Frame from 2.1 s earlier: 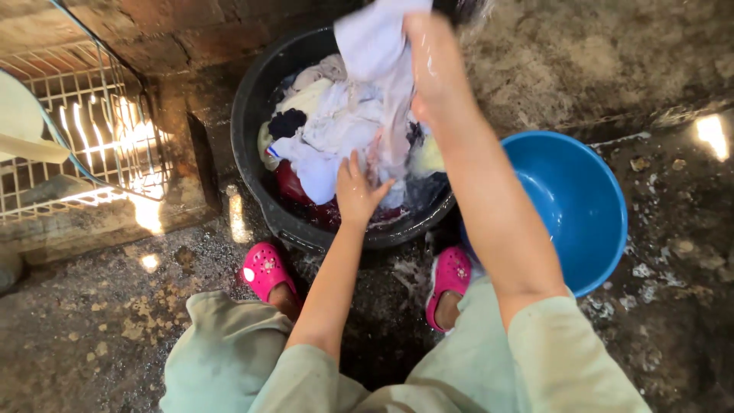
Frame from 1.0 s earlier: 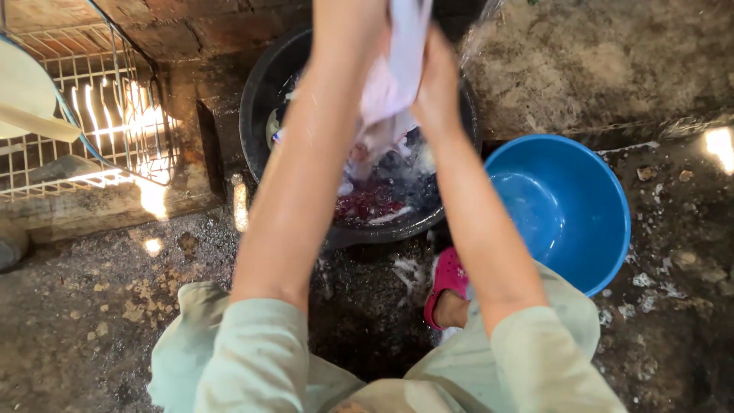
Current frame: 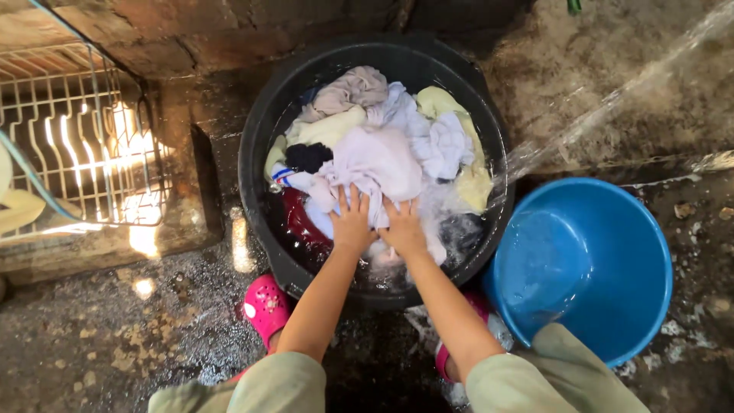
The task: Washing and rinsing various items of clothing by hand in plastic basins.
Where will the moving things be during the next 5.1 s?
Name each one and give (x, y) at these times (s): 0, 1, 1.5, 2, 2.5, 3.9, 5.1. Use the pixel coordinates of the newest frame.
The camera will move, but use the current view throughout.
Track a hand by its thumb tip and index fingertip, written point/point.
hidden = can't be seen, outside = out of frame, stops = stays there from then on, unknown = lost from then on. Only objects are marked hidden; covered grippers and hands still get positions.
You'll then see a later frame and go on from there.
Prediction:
pale lilac-white shirt: (376, 170) (382, 177) (411, 162) (431, 212) (422, 177) (481, 134) (405, 223)
left hand: (378, 236)/(364, 191) (363, 192)/(353, 174) (361, 87)/(335, 105) (391, 216)/(366, 123) (258, 102)/(273, 77) (413, 170)/(424, 96) (401, 235)/(403, 207)
right hand: (379, 229)/(383, 193) (420, 188)/(414, 173) (468, 143)/(481, 85) (525, 135)/(505, 126) (598, 114)/(595, 92) (653, 76)/(710, 27) (397, 231)/(403, 215)

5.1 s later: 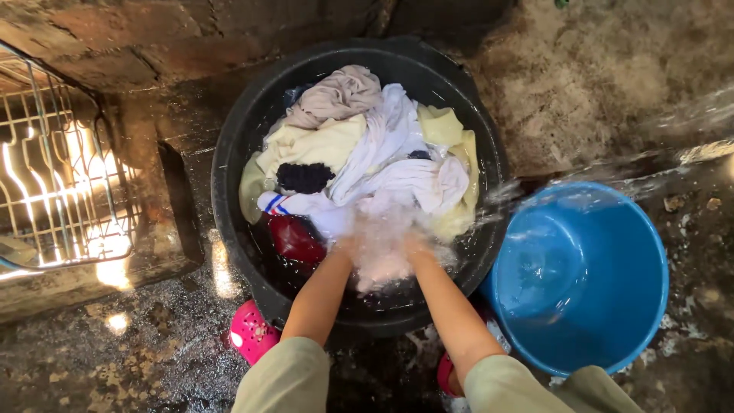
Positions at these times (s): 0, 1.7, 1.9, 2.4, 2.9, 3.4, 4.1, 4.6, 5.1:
pale lilac-white shirt: (384, 224) (484, 99) (385, 144) (382, 198) (395, 176) (299, 127) (345, 164) (312, 139) (314, 136)
left hand: (381, 235)/(381, 206) (330, 106)/(304, 61) (281, 89)/(276, 55) (381, 197)/(357, 128) (420, 244)/(391, 132) (331, 123)/(290, 86) (358, 198)/(391, 173) (197, 112)/(222, 82) (250, 123)/(285, 97)
right hand: (376, 233)/(382, 215) outside (501, 221)/(528, 167) (391, 192)/(417, 136) (429, 192)/(440, 129) (341, 261)/(404, 183) (379, 207)/(366, 165) (368, 188)/(354, 174) (369, 174)/(437, 109)

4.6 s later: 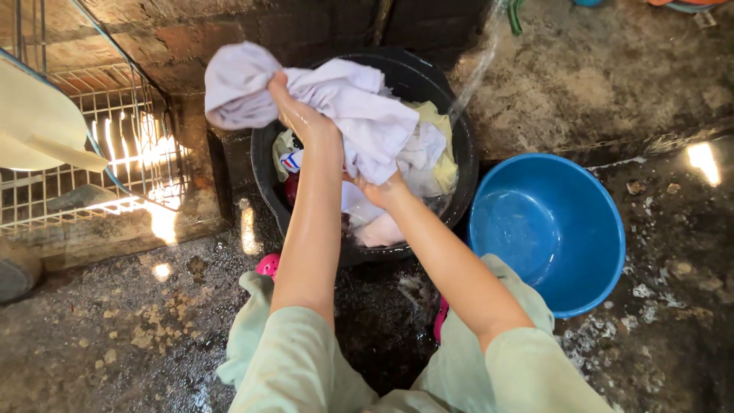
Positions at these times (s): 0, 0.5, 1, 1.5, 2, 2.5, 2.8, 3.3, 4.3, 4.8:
pale lilac-white shirt: (333, 103) (335, 93) (401, 187) (398, 166) (442, 162) (401, 167) (394, 170) (390, 212) (512, 214) (542, 214)
left hand: (274, 75)/(285, 67) (300, 84)/(319, 77) (395, 183)/(395, 158) (407, 194)/(416, 191) (380, 203)/(427, 209) (348, 160)/(346, 138) (371, 170)/(377, 149) (403, 257)/(401, 235) (482, 276)/(495, 268) (476, 224)/(474, 214)
right hand: (366, 140)/(357, 135) (366, 113)/(402, 73) (377, 103)/(358, 106) (359, 129)/(363, 120) (501, 106)/(482, 105) (469, 129)/(455, 129) (423, 123)/(415, 122) (367, 172)/(361, 181) (515, 185)/(503, 172) (582, 290)/(593, 284)

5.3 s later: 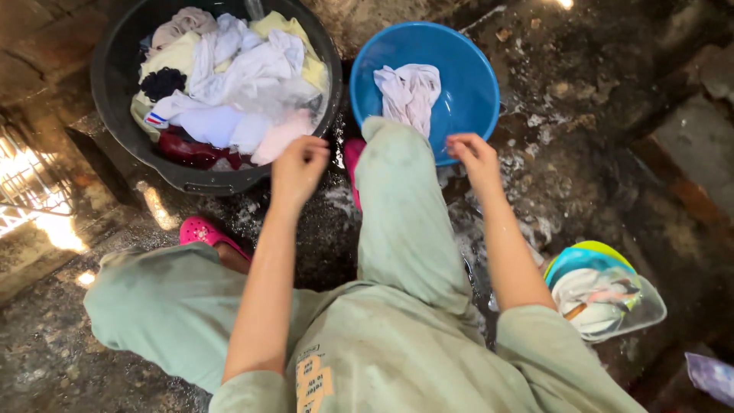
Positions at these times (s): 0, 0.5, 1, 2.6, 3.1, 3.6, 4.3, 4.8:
thin white garment: (255, 118) (255, 118) (255, 118) (277, 182) (240, 83) (213, 41) (255, 144) (230, 94)
left hand: (322, 151)/(323, 143) (379, 246)/(375, 239) (129, 285)/(126, 283) (275, 211)/(265, 204) (191, 108)/(188, 105) (209, 93)/(191, 96) (246, 132)/(234, 125) (138, 66)/(153, 68)
right hand: (456, 144)/(451, 139) (423, 217)/(423, 213) (187, 257)/(179, 248) (285, 190)/(280, 185) (232, 36)/(214, 6) outside (263, 128)/(255, 116) (230, 16)/outside

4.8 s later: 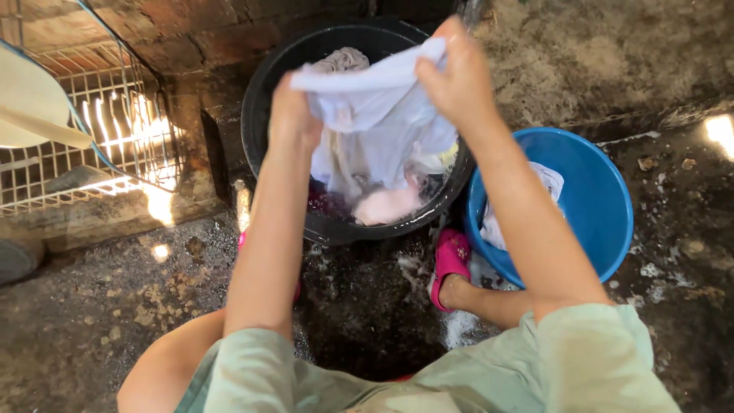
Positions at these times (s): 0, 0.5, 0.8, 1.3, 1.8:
thin white garment: (369, 115) (374, 95) (370, 170) (368, 187) (369, 174)
left hand: (303, 67)/(314, 71) (303, 52)/(294, 40) (347, 167)/(335, 154) (351, 200)/(342, 193) (340, 158)/(337, 162)
right hand: (419, 58)/(435, 44) (469, 71)/(468, 56) (394, 168)/(408, 160) (388, 189)/(396, 182) (412, 174)/(413, 166)

